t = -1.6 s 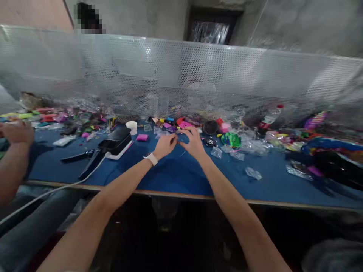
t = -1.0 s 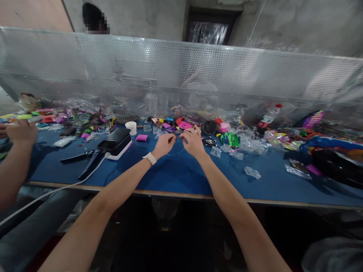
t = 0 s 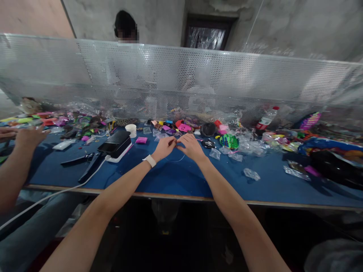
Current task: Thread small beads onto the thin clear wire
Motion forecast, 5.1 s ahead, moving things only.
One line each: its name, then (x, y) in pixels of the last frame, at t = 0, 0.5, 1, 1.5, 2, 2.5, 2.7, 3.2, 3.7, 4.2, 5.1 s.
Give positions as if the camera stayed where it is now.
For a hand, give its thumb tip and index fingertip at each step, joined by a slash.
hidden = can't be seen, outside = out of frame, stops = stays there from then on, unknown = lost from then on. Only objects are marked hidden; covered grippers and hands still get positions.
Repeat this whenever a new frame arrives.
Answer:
thin clear wire: (179, 159) (178, 160) (174, 150) (173, 148) (174, 149) (177, 148) (178, 146) (179, 151) (176, 147) (171, 143) (175, 150)
left hand: (175, 141)/(175, 146) (176, 140)/(177, 145) (172, 136)/(173, 141) (172, 136)/(173, 141) (174, 138)/(175, 142) (177, 141)/(177, 144) (176, 141)/(177, 143) (177, 141)/(178, 141) (169, 133)/(171, 138) (167, 133)/(168, 139) (174, 138)/(175, 141)
right hand: (177, 144)/(177, 144) (177, 141)/(177, 142) (179, 140)/(175, 141) (175, 145)/(174, 145) (173, 147)/(174, 138) (184, 133)/(178, 136) (179, 137)/(178, 138) (181, 135)/(181, 142) (184, 132)/(186, 130) (174, 144)/(170, 131) (177, 146)/(172, 134)

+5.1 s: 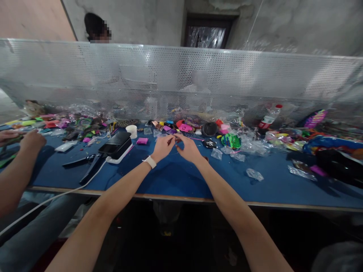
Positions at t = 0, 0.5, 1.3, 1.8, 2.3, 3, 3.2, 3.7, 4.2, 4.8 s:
thin clear wire: (175, 150) (176, 150) (177, 145) (178, 143) (184, 149) (183, 152) (181, 152) (182, 156) (175, 152) (177, 154)
left hand: (174, 138)/(176, 141) (176, 139)/(176, 144) (176, 137)/(177, 141) (176, 137)/(177, 139) (177, 140)/(177, 143) (177, 141)/(177, 142) (177, 141)/(178, 140) (180, 145)/(182, 145) (171, 137)/(172, 140) (176, 140)/(178, 141)
right hand: (178, 146)/(172, 134) (180, 147)/(173, 136) (177, 140)/(175, 138) (180, 135)/(177, 137) (179, 137)/(178, 141) (178, 138)/(179, 141) (179, 138)/(179, 140) (183, 137)/(185, 145) (179, 141)/(180, 140) (181, 143)/(177, 137)

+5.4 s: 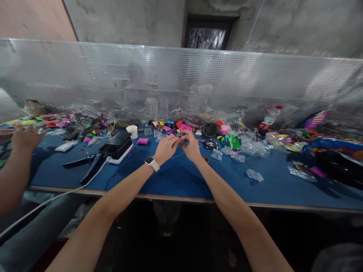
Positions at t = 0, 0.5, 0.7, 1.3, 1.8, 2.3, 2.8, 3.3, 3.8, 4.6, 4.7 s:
thin clear wire: (178, 155) (180, 154) (181, 160) (182, 165) (182, 163) (186, 161) (187, 159) (184, 159) (183, 160) stops
left hand: (178, 140)/(180, 142) (178, 140)/(181, 141) (178, 142)/(182, 141) (181, 146)/(182, 147) (177, 146)/(179, 149) (182, 149)/(182, 150) (182, 146)/(182, 147) (179, 143)/(179, 144) stops
right hand: (181, 142)/(179, 134) (178, 143)/(181, 144) (178, 142)/(184, 146) (182, 136)/(185, 149) (178, 148)/(181, 147) (183, 135)/(184, 146) (180, 138)/(184, 144) (181, 145)/(178, 143) (181, 145)/(179, 145) (181, 148)/(177, 138) (179, 148)/(177, 138)

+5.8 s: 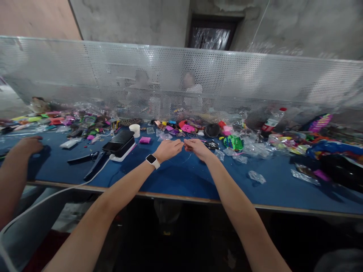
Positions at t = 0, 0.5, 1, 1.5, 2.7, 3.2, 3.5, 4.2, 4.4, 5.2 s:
left hand: (181, 145)/(181, 148) (177, 144)/(177, 147) (178, 142)/(178, 146) (180, 141)/(181, 143) (185, 146)/(185, 146) (182, 142)/(183, 141) (178, 138)/(179, 139) (180, 140)/(182, 142) (181, 139)/(183, 141) (182, 144)/(183, 144)
right hand: (183, 139)/(184, 146) (181, 143)/(180, 139) (181, 143)/(177, 142) (186, 145)/(181, 145) (185, 138)/(187, 144) (184, 139)/(186, 146) (182, 140)/(180, 143) (181, 142)/(180, 143) (184, 138)/(183, 141) (182, 139)/(186, 143)

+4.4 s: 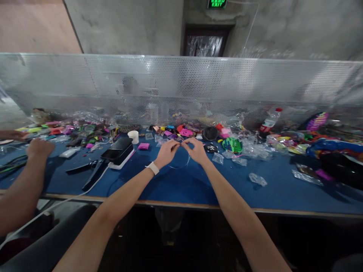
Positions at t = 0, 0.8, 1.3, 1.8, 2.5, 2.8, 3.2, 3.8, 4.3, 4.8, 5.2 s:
left hand: (178, 144)/(180, 145) (179, 149)/(181, 148) (177, 145)/(177, 145) (177, 147)/(177, 147) (178, 147)/(178, 147) (178, 147)/(177, 147) (179, 149)/(179, 150) (181, 154)/(182, 153) (179, 149)/(179, 149) (176, 149)/(177, 149) (175, 150)/(177, 149)
right hand: (181, 142)/(181, 145) (179, 143)/(184, 147) (183, 144)/(179, 143) (181, 147)/(179, 146) (183, 151)/(179, 143) (179, 151)/(178, 144) (180, 148)/(182, 151) (180, 148)/(185, 155) (184, 150)/(177, 146) (181, 148)/(180, 150) (183, 153)/(179, 149)

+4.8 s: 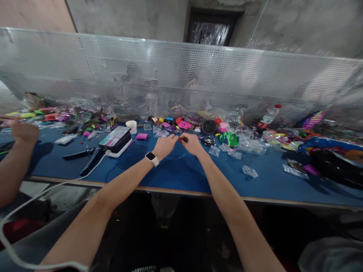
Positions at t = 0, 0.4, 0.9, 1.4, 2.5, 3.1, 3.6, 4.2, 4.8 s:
right hand: (179, 140)/(178, 142) (181, 145)/(177, 141) (182, 143)/(179, 142) (179, 143)/(179, 141) (181, 132)/(179, 138) (180, 134)/(181, 139) (182, 135)/(189, 122) (180, 143)/(173, 132) (175, 143)/(172, 135)

